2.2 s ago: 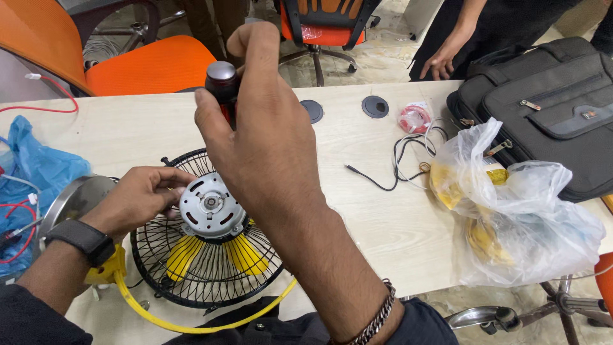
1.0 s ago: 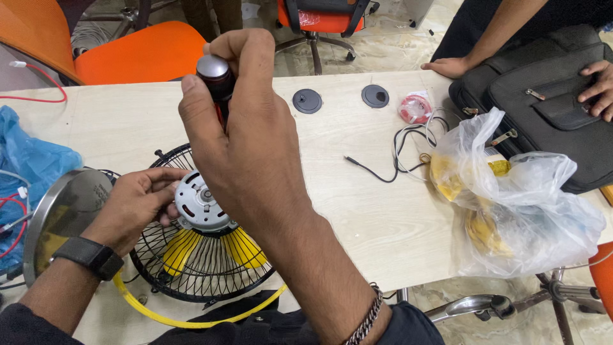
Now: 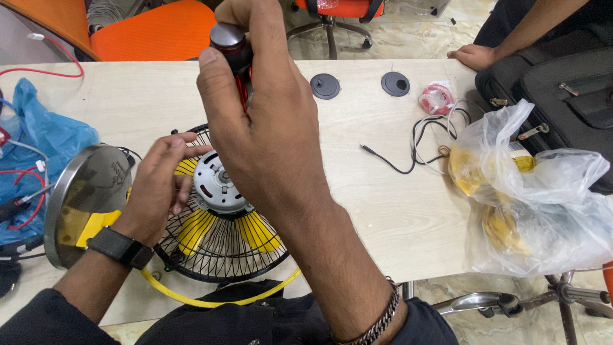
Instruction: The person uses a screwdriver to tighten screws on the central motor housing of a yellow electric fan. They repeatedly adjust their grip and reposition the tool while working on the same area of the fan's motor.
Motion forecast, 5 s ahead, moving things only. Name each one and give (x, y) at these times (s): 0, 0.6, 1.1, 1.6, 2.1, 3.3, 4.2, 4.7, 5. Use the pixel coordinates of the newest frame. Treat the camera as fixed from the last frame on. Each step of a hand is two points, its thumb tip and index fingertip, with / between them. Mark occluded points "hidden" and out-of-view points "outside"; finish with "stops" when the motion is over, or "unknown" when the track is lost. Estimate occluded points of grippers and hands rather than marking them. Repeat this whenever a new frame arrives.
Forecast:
black and red screwdriver: (237, 75) (248, 65) (249, 69) (250, 73) (260, 91) (250, 101) (262, 92) (260, 94) (265, 92)
left hand: (176, 144)/(192, 143) (182, 145)/(202, 146) (182, 149)/(205, 152) (175, 144)/(196, 148) (171, 147)/(194, 151) (189, 145)/(223, 159) (169, 155)/(194, 158) (160, 139)/(189, 146) (175, 148)/(201, 154)
right hand: (211, 55)/(221, 34) (219, 53)/(228, 51) (222, 59)/(225, 58) (223, 69)/(236, 39) (220, 71)/(252, 50) (207, 79)/(238, 72) (225, 75)/(254, 65) stops

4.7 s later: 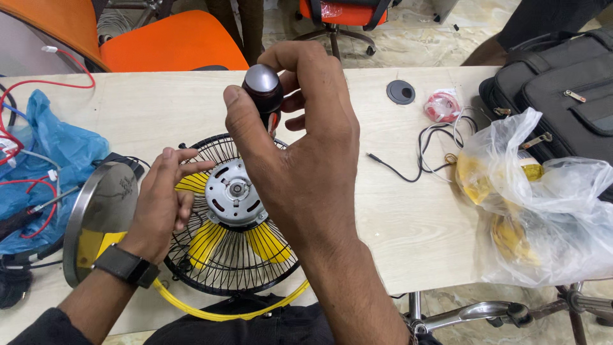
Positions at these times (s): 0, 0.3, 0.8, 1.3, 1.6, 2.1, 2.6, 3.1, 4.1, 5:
black and red screwdriver: (268, 109) (273, 107) (277, 106) (287, 99) (281, 99) (277, 101) (286, 101) stops
left hand: (168, 149)/(196, 155) (182, 158)/(207, 163) (165, 153)/(198, 161) (181, 153)/(200, 158) (192, 153)/(220, 160) (179, 162)/(202, 167) (172, 145)/(203, 160) (207, 144)/(235, 172) (193, 148)/(222, 170) (214, 175)/(223, 171)
right hand: (232, 91)/(260, 81) (237, 91)/(264, 81) (241, 88)/(265, 74) (255, 87)/(269, 57) (246, 81)/(263, 62) (246, 80)/(257, 61) (255, 82)/(266, 61) (250, 87)/(263, 67) stops

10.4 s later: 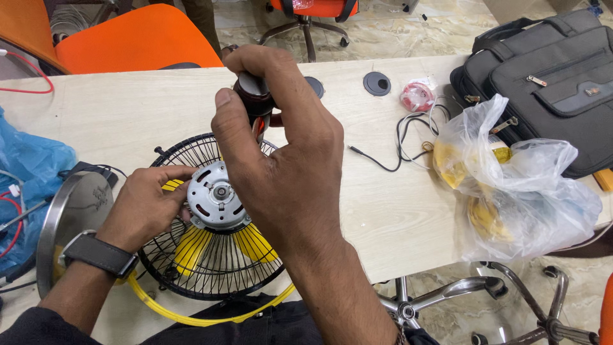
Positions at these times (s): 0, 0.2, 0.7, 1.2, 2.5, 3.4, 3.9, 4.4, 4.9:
right hand: (226, 93)/(231, 78) (218, 101)/(224, 75) (221, 100)/(227, 73) (226, 101)/(229, 74) (227, 103)/(232, 84) (231, 99)/(236, 84) (232, 101)/(236, 82) (233, 98)/(238, 88) (232, 101)/(236, 82)

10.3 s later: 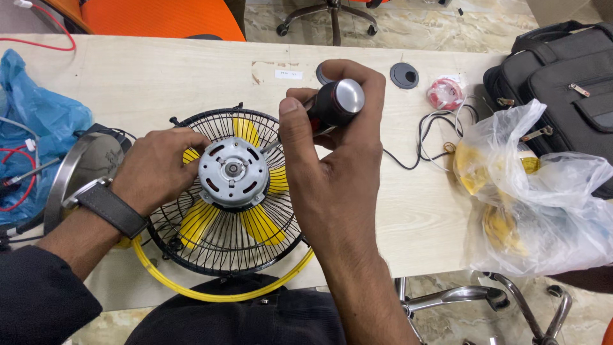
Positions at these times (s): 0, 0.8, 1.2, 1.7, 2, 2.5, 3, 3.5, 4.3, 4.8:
black and red screwdriver: (316, 115) (316, 130) (320, 128) (316, 114) (314, 107) (314, 99) (312, 98) (330, 109) (333, 138) (328, 137)
yellow electric fan with black cage: (231, 188) (226, 182) (227, 185) (230, 184) (230, 184) (230, 184) (230, 184) (224, 188) (209, 200) (210, 195)
left hand: (206, 164)/(206, 147) (198, 160)/(195, 130) (202, 152)/(204, 139) (203, 135)/(197, 127) (170, 69)/(167, 67) (164, 119)/(161, 112) (212, 68)/(212, 70) (275, 197)/(251, 150) (239, 206)/(208, 148) (238, 193)/(213, 147)
right hand: (287, 101)/(320, 73) (298, 117)/(320, 100) (297, 116)/(320, 92) (289, 102)/(309, 84) (285, 103)/(312, 78) (278, 88)/(302, 70) (277, 98)/(306, 63) (296, 106)/(325, 82) (305, 132)/(329, 115) (307, 137)/(321, 121)

